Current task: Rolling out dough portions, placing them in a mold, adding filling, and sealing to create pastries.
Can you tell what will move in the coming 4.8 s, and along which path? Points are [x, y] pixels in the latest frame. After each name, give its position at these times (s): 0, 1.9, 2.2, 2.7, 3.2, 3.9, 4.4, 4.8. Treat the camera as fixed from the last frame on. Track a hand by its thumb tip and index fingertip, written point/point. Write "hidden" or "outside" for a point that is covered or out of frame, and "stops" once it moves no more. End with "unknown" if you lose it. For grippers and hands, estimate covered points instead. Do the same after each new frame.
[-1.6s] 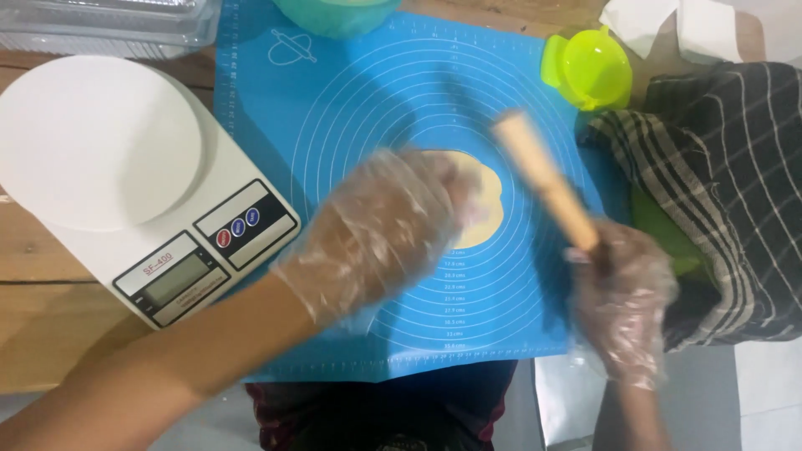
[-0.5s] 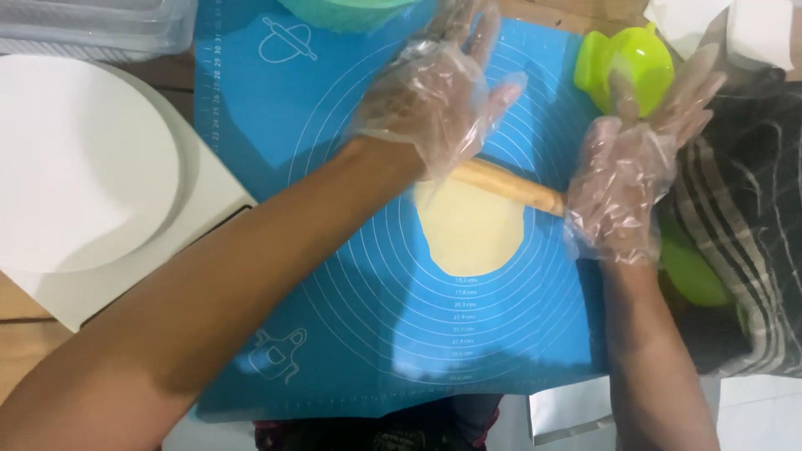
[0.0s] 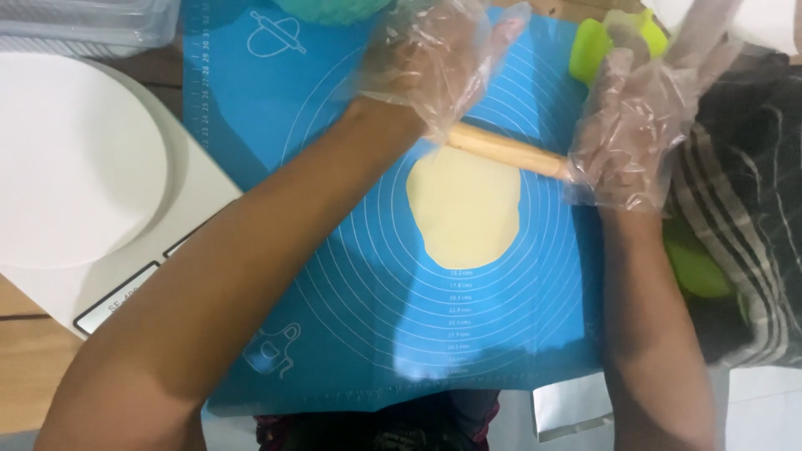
wooden rolling pin: [491, 145] [492, 175] [484, 190] [465, 234] [451, 281] [473, 273] [501, 194] [490, 210]
left hand: [522, 22]/[476, 65] [496, 79]/outside [483, 118]/[462, 29] [431, 204]/[424, 141] [382, 227]/[405, 187] [445, 224]/[436, 154] [512, 98]/[496, 11] [494, 141]/[475, 59]
right hand: [626, 70]/[615, 72] [581, 129]/[557, 108] [562, 162]/[572, 107] [530, 243]/[555, 187] [501, 277]/[532, 230] [544, 268]/[567, 203] [603, 146]/[621, 109] [606, 178]/[585, 134]

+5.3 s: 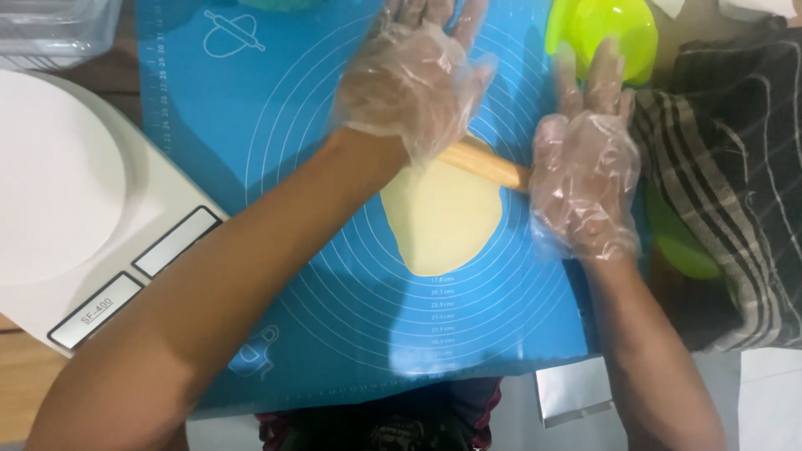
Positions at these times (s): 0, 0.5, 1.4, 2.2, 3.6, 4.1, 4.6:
wooden rolling pin: [471, 158] [481, 132] [443, 286] [618, 232] [441, 182] [451, 167] [457, 166]
flat piece of pale dough: [442, 205] [442, 205] [444, 198] [461, 238] [445, 196] stops
left hand: [495, 63]/outside [429, 52]/[462, 27] [447, 131]/[424, 128] [471, 188]/[513, 168] [445, 134]/[427, 44] outside [458, 66]/outside
right hand: [539, 119]/[560, 60] [574, 74]/[600, 14] [525, 295]/[508, 267] [481, 247]/[492, 202] [479, 201]/[475, 165] [514, 108]/[507, 82] [532, 109]/[532, 56]

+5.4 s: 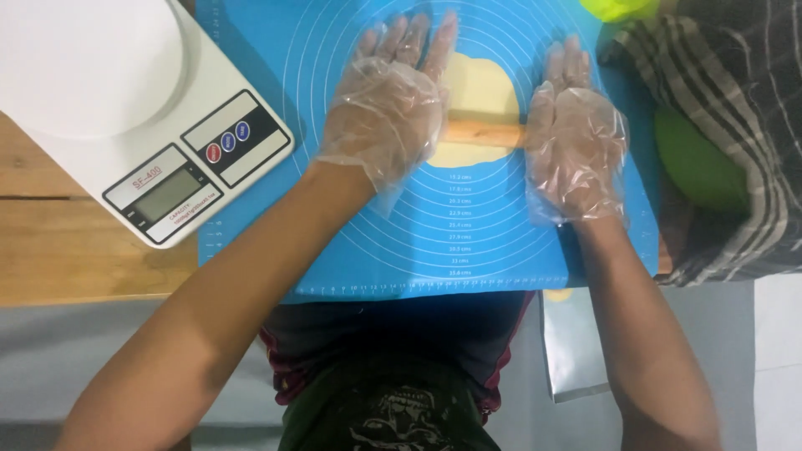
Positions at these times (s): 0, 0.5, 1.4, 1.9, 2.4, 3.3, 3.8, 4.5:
wooden rolling pin: [472, 133] [475, 147] [492, 183] [481, 187] [497, 110] [495, 77] [490, 59] [487, 41]
left hand: [439, 84]/[449, 24] [441, 119]/[435, 51] [430, 208]/[437, 135] [387, 212]/[432, 167] [482, 102]/[471, 13] [500, 61]/outside [501, 21]/outside outside
right hand: [581, 67]/[579, 40] [583, 110]/[574, 56] [603, 142]/[598, 107] [542, 207]/[538, 168] [551, 93]/[582, 12] [536, 39]/outside [534, 1]/outside outside

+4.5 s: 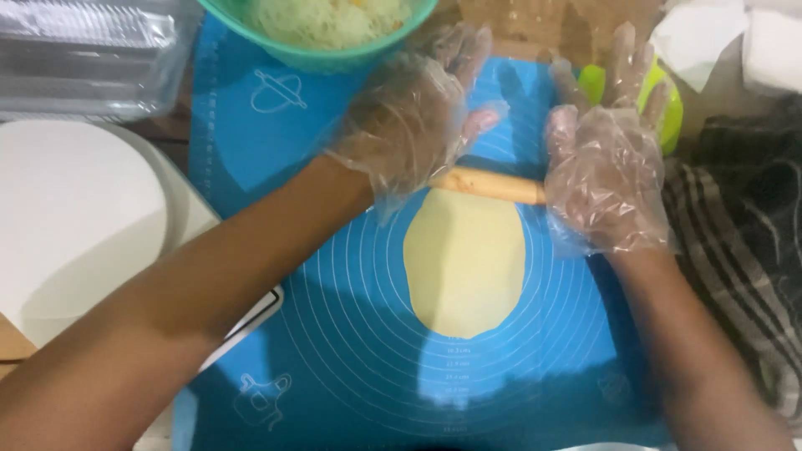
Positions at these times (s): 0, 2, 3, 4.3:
wooden rolling pin: [486, 184] [611, 254] [621, 253] [621, 253]
flat piece of pale dough: [464, 259] [466, 252] [480, 294] [452, 257]
left hand: [497, 122]/[481, 30] [488, 149]/[498, 149] [494, 235]/[543, 203] [387, 191]/[404, 188]
right hand: [551, 121]/[540, 61] [631, 309]/[646, 272] [510, 306]/[519, 276] [520, 223]/[513, 200]

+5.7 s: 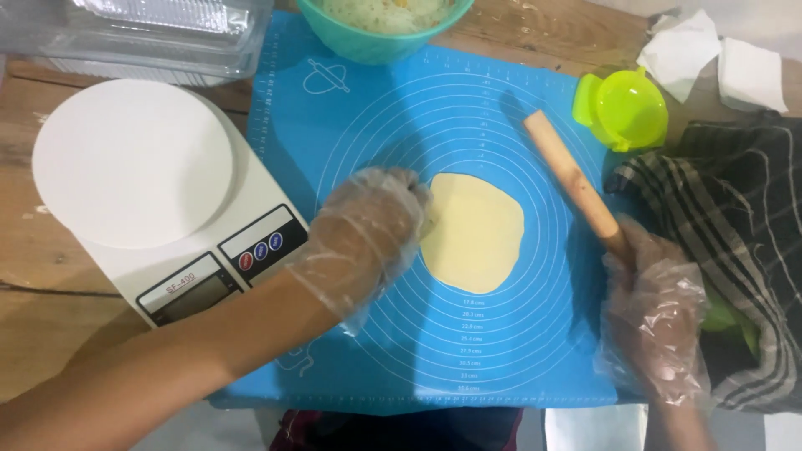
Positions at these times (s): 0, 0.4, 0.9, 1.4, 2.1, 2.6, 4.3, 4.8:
wooden rolling pin: [589, 203] [589, 211] [584, 213] [586, 214] [586, 213] [584, 209] [498, 197] [511, 183]
left hand: [382, 228]/[405, 198] [419, 192]/[419, 184] [451, 203]/[457, 196] [429, 174]/[440, 168] [441, 209]/[418, 130] [438, 194]/[403, 111] [532, 107]/[532, 38] [495, 73]/[520, 78]
right hand: [612, 255]/[624, 217] [615, 262]/[624, 228] [608, 267]/[629, 237] [603, 278]/[627, 247] [612, 271]/[627, 231] [609, 269]/[634, 232] [585, 154]/[611, 102] [684, 178]/[710, 94]

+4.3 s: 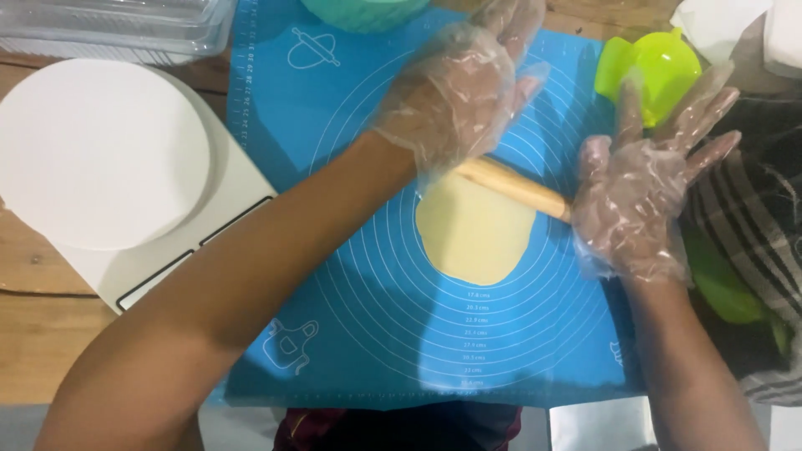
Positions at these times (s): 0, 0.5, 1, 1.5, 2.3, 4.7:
wooden rolling pin: [501, 180] [516, 164] [505, 186] [495, 225] [481, 289] [508, 217]
left hand: [541, 79]/outside [501, 39]/[529, 44] [525, 88]/[512, 4] [477, 166]/[486, 88] [442, 293]/[451, 225] [501, 171]/[494, 92]
right hand: [599, 132]/[632, 72] [711, 159]/[749, 60] [588, 144]/[604, 78] [572, 216]/[589, 155] [534, 315]/[562, 251] [571, 215]/[592, 143]

